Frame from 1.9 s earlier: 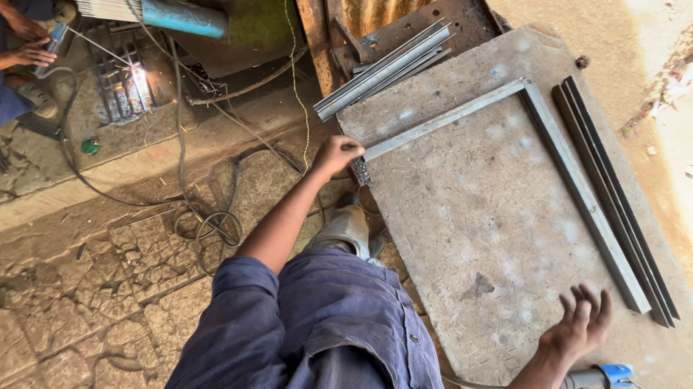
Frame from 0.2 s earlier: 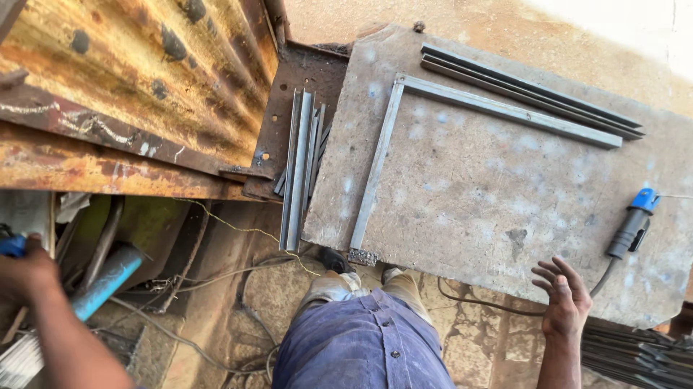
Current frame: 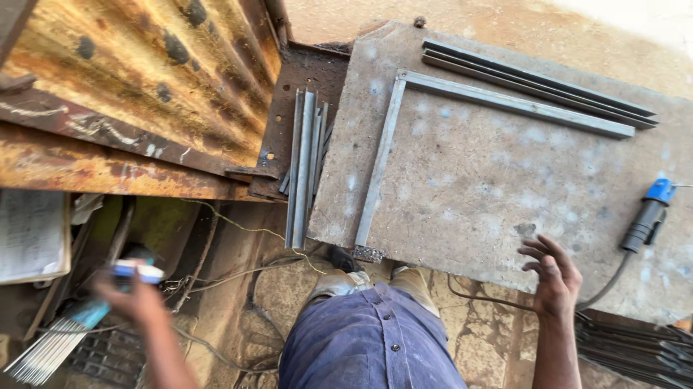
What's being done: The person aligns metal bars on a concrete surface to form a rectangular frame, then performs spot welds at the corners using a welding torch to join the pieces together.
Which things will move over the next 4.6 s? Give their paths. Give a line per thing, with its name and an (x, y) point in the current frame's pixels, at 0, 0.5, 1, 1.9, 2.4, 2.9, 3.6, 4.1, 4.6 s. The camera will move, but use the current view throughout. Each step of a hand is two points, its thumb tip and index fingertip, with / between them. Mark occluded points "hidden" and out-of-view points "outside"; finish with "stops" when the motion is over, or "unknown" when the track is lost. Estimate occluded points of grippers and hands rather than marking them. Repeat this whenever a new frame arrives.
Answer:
blue and white tape measure: (132, 273) (405, 252) (516, 259) (657, 263) (638, 255) (645, 274) stops
long steel angle bar: (539, 78) (539, 78) (539, 78) (542, 69) (545, 50) (542, 170) (484, 259) (474, 258) (469, 253)
L-shaped welded steel frame piece: (381, 160) (381, 160) (381, 160) (381, 160) (381, 160) (381, 160) (381, 160) (381, 160) (382, 135)
left hand: (137, 260)/(115, 264) (404, 274)/(376, 221) (430, 219)/(414, 198) (529, 70)/(518, 61) (538, 46)/(529, 44) (521, 180)/(495, 161) (485, 274)/(469, 260) (474, 272)/(461, 255) (350, 194)/(338, 187)
right hand: (544, 256)/(540, 236) (413, 231)/(394, 228) (527, 243)/(515, 228) (624, 245)/(645, 244) (610, 242)/(633, 238) (605, 226)/(652, 211) (537, 269)/(531, 258) (526, 269)/(519, 257) (518, 270)/(516, 254)

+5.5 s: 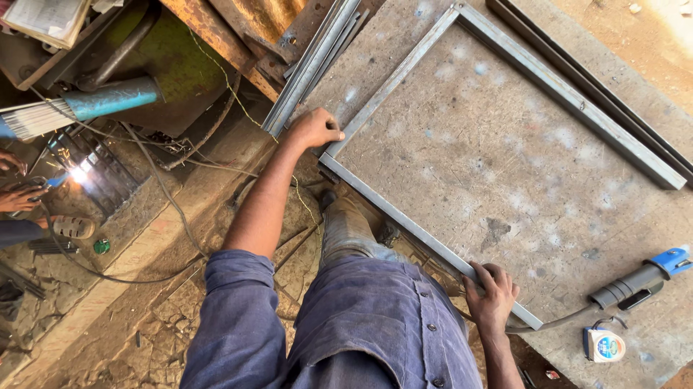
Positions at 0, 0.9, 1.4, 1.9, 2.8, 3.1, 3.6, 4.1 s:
long steel angle bar: (429, 240) (420, 249) (420, 251) (423, 250) (407, 228) (407, 231) (418, 238) (416, 239)
short steel angle bar: (309, 63) (305, 62) (290, 27) (393, 85) (577, 263) (580, 259) (605, 255) (618, 259)
left hand: (342, 135)/(336, 132) (278, 85)/(273, 94) (259, 76)/(256, 86) (327, 137)/(323, 138) (439, 276)/(453, 246) (435, 264)/(449, 253) stops
right hand: (464, 279)/(473, 263) (458, 285)/(482, 263) (466, 280)/(486, 261) (453, 236)/(476, 214) (558, 262)/(575, 258) (559, 259)/(575, 254) (575, 256)/(599, 248) (584, 261)/(606, 252)

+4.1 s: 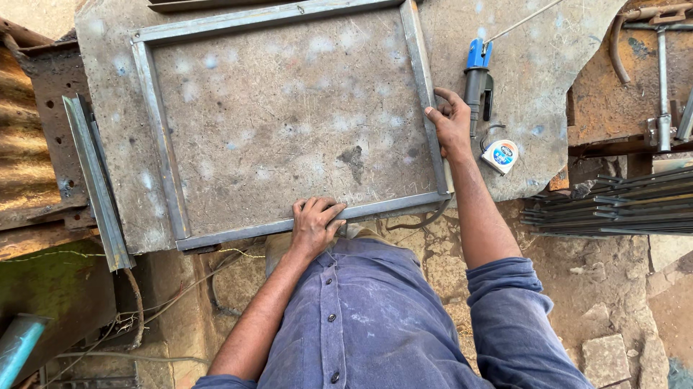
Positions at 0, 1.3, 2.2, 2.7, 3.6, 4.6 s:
long steel angle bar: (314, 219) (340, 209) (336, 212) (338, 213) (280, 131) (341, 209)
left hand: (344, 223)/(343, 207) (361, 218)/(359, 201) (314, 224)/(306, 211) (315, 222)/(303, 212) (341, 187)/(344, 179) (325, 221)/(313, 206)
right hand: (427, 111)/(435, 89) (369, 221)/(363, 193) (374, 212)/(369, 198) (380, 213)/(374, 200) (368, 198)/(363, 177) (384, 215)/(369, 199)

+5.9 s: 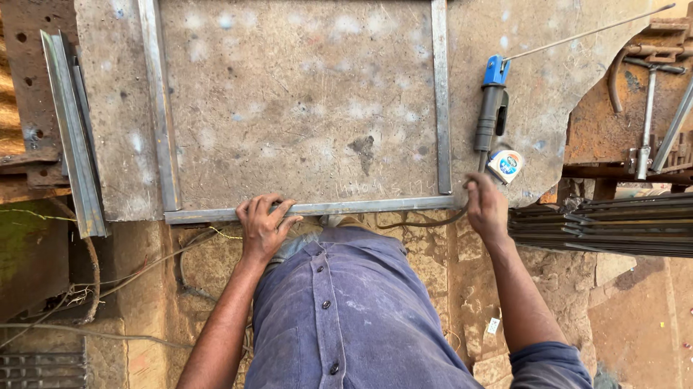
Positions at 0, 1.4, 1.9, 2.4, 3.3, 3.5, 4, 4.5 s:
long steel angle bar: (312, 209) (330, 203) (322, 194) (325, 191) (337, 211) (341, 209) stops
blue and black welding electrode holder: (493, 104) (493, 104) (493, 104) (493, 104) (493, 104) (493, 104) (505, 130) (500, 124)
L-shaped welded steel frame piece: (159, 103) (159, 103) (147, 82) (153, 81) (184, 100) stops
left hand: (301, 221)/(291, 204) (315, 211)/(311, 194) (319, 203)/(312, 185) (312, 192)/(313, 182) (275, 212)/(277, 210) (281, 211)/(280, 211) (287, 204)/(285, 212) (284, 206)/(283, 213)
right hand: (473, 184)/(469, 175) (244, 16)/outside (178, 144)/(160, 141) (178, 141)/(166, 139) (445, 104)/(460, 76) (547, 130)/(577, 118) (519, 127)/(532, 120) (507, 140)/(535, 105)

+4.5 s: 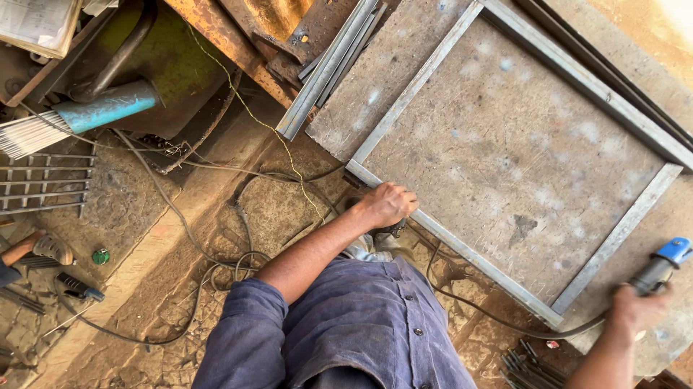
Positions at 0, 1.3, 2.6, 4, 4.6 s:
long steel angle bar: (452, 241) (433, 230) (436, 232) (429, 227) (424, 227)
blue and black welding electrode holder: (655, 272) (439, 233) (586, 25) (425, 237) (423, 244)
right hand: (624, 292)/(672, 283) (431, 261)/(469, 210) (547, 50)/(585, 28) (430, 270)/(462, 215) (428, 277)/(458, 222)

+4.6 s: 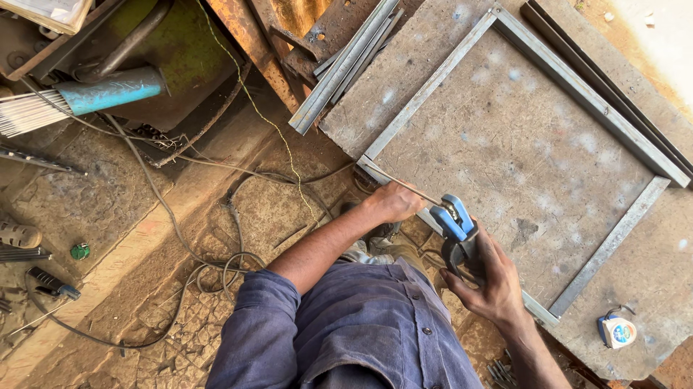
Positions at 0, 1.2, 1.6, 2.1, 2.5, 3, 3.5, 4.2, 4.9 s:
long steel angle bar: (437, 227) (447, 204) (462, 213) (462, 213) (462, 213) (448, 217) (449, 221) (452, 224) (453, 231)
blue and black welding electrode holder: (459, 236) hidden (625, 125) (526, 198) (546, 185) (494, 169) (492, 174) (485, 178) (542, 161)
L-shaped welded steel frame piece: (430, 85) (430, 85) (434, 71) (440, 72) (429, 76) stops
left hand: (417, 199)/(408, 203) (422, 199)/(420, 188) (413, 117)/(398, 106) (411, 124)/(395, 108) (366, 112)/(360, 123) (407, 195)/(403, 184) (397, 183)/(391, 193) (399, 180)/(393, 193) (326, 62)/(318, 47)
right hand: (447, 274)/(477, 220) (644, 142)/(660, 98) (628, 164)/(625, 117) (535, 217)/(526, 171) (540, 213)/(545, 161) (494, 206)/(498, 150) (491, 210)/(493, 152) (486, 213)/(490, 155) (520, 196)/(553, 144)

